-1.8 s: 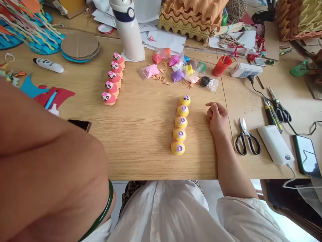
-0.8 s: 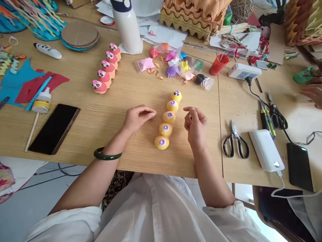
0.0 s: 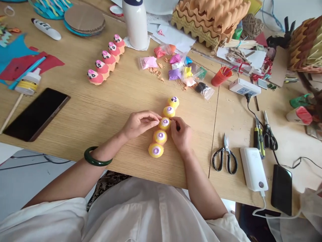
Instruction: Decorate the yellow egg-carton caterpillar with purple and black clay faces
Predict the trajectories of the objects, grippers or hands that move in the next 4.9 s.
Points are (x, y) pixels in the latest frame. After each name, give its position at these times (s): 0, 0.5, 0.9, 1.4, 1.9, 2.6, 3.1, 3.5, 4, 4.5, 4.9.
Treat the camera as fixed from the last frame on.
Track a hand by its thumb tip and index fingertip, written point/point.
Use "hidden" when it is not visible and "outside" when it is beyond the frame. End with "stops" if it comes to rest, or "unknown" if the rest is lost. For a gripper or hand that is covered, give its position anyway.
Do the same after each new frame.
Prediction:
small lump of black clay: (178, 126) (192, 113) (185, 119) (185, 120) (184, 121) stops
left hand: (160, 123)/(158, 123) (173, 99)/(172, 100) (167, 101)/(170, 100) (172, 107)/(178, 105) (174, 108)/(179, 111) (175, 111)/(177, 114) (174, 109)/(174, 114) (171, 104)/(172, 110) (172, 105)/(173, 111) (172, 105)/(173, 110) (170, 102)/(172, 109)
right hand: (171, 121)/(169, 122) (187, 104)/(183, 105) (182, 109)/(177, 107) (178, 114)/(179, 107) (177, 113)/(175, 112) (175, 113)/(172, 110) (173, 113)/(170, 108) (175, 113)/(173, 111) (175, 113)/(170, 110) (176, 114)/(170, 110) (178, 113)/(173, 108)

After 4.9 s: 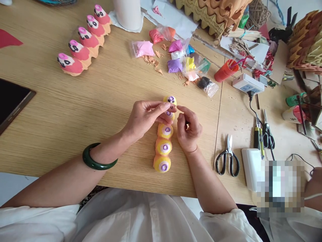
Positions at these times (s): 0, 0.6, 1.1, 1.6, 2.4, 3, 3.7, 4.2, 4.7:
left hand: (174, 102)/(174, 109) (166, 100)/(172, 100) (168, 107)/(175, 103) (161, 101)/(170, 99) (168, 107)/(170, 107) (171, 104)/(169, 106) (174, 107)/(173, 110) (166, 107)/(172, 92) (166, 105)/(173, 96)
right hand: (182, 115)/(176, 109) (181, 108)/(179, 100) (180, 106)/(173, 105) (179, 105)/(177, 106) (171, 110)/(167, 110) (173, 108)/(171, 109) (172, 110)/(171, 113) (172, 104)/(173, 109) (169, 102)/(171, 108)

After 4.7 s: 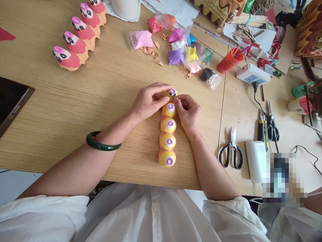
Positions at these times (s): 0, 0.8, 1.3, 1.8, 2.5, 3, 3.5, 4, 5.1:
yellow egg-carton caterpillar: (168, 126) (168, 126) (169, 125) (169, 125) (169, 125) (169, 125) (169, 125) (167, 116) (168, 125)
left hand: (168, 99)/(175, 89) (167, 99)/(175, 89) (168, 92)/(171, 89) (171, 95)/(172, 97) (172, 96)/(171, 99) (170, 96)/(170, 100) (172, 97)/(170, 100) (167, 90)/(166, 81) (166, 100)/(175, 84)
right hand: (172, 95)/(173, 102) (172, 96)/(173, 101) (174, 96)/(174, 101) (171, 98)/(172, 102) (172, 98)/(173, 102) (174, 96)/(173, 99) (172, 96)/(171, 100) (179, 92)/(178, 98) (172, 94)/(173, 97)

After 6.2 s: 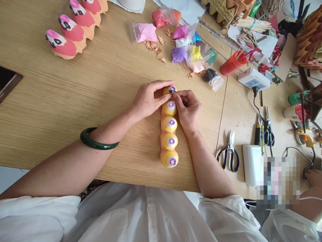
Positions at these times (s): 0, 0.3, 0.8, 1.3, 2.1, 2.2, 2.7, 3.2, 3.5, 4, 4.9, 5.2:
yellow egg-carton caterpillar: (169, 125) (169, 125) (170, 125) (170, 126) (170, 126) (170, 126) (170, 125) (170, 125) (170, 126) (170, 127) (161, 119) (167, 119)
left hand: (170, 97)/(177, 84) (170, 97)/(178, 84) (170, 96)/(177, 84) (173, 96)/(177, 84) (170, 97)/(178, 85) (171, 97)/(177, 85) (170, 98)/(176, 86) (169, 98)/(176, 87) (168, 99)/(176, 86) (169, 100)/(177, 86) (163, 89)/(162, 77) (160, 83)/(171, 80)
right hand: (172, 91)/(174, 97) (173, 91)/(174, 97) (175, 90)/(175, 94) (180, 95)/(176, 102) (181, 95)/(174, 98) (181, 96)/(174, 98) (180, 99)/(172, 98) (185, 93)/(178, 96) (180, 93)/(176, 93) (178, 96)/(175, 93) (176, 97)/(171, 96) (189, 95)/(192, 86)

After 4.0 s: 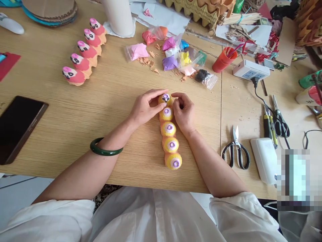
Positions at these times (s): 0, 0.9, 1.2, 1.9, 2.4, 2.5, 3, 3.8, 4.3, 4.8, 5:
yellow egg-carton caterpillar: (169, 130) (159, 124) (161, 121) stops
small lump of black clay: (181, 104) (180, 107) (183, 100) (175, 101) (180, 113) (181, 116) (176, 113) stops
left hand: (164, 105)/(170, 92) (158, 96)/(156, 85) (152, 92)/(161, 87) (168, 110)/(182, 106) (181, 117)/(181, 112) (180, 116)/(180, 115) (173, 108)/(171, 114) (170, 106)/(173, 110) (175, 113)/(183, 106) (175, 112)/(179, 111) (176, 114)/(180, 111)
right hand: (173, 100)/(170, 98) (170, 101)/(165, 101) (182, 97)/(183, 89) (179, 92)/(176, 84) (181, 108)/(176, 95) (182, 108)/(175, 97) (174, 117)/(173, 111) (175, 113)/(175, 112) (178, 109)/(175, 112) (179, 108)/(174, 118) (179, 109)/(175, 117)

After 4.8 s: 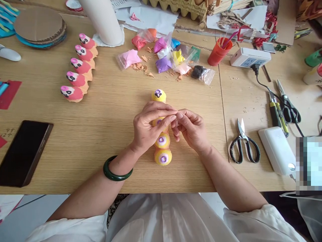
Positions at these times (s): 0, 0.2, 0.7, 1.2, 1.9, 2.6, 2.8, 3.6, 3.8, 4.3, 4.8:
small lump of black clay: (177, 115) (177, 115) (177, 116) (177, 115) (177, 115) (183, 113) (182, 114) (180, 114) (181, 115) (185, 115) (185, 123)
left hand: (175, 116)/(179, 114) (176, 117)/(179, 114) (177, 117)/(179, 110) (174, 114)/(178, 114) (175, 116)/(179, 112) (161, 99)/(162, 100) (161, 99)/(162, 99) (151, 94)/(148, 97) (154, 95)/(154, 97) (168, 104)/(167, 106) (180, 121)/(178, 124)
right hand: (177, 112)/(175, 121) (177, 113)/(175, 120) (178, 112)/(176, 119) (178, 112)/(175, 121) (177, 113)/(175, 120) (182, 108)/(181, 107) (181, 111)/(179, 110) (173, 111)/(170, 114) (175, 110)/(172, 113) (177, 110)/(173, 111) (176, 124)/(168, 117)

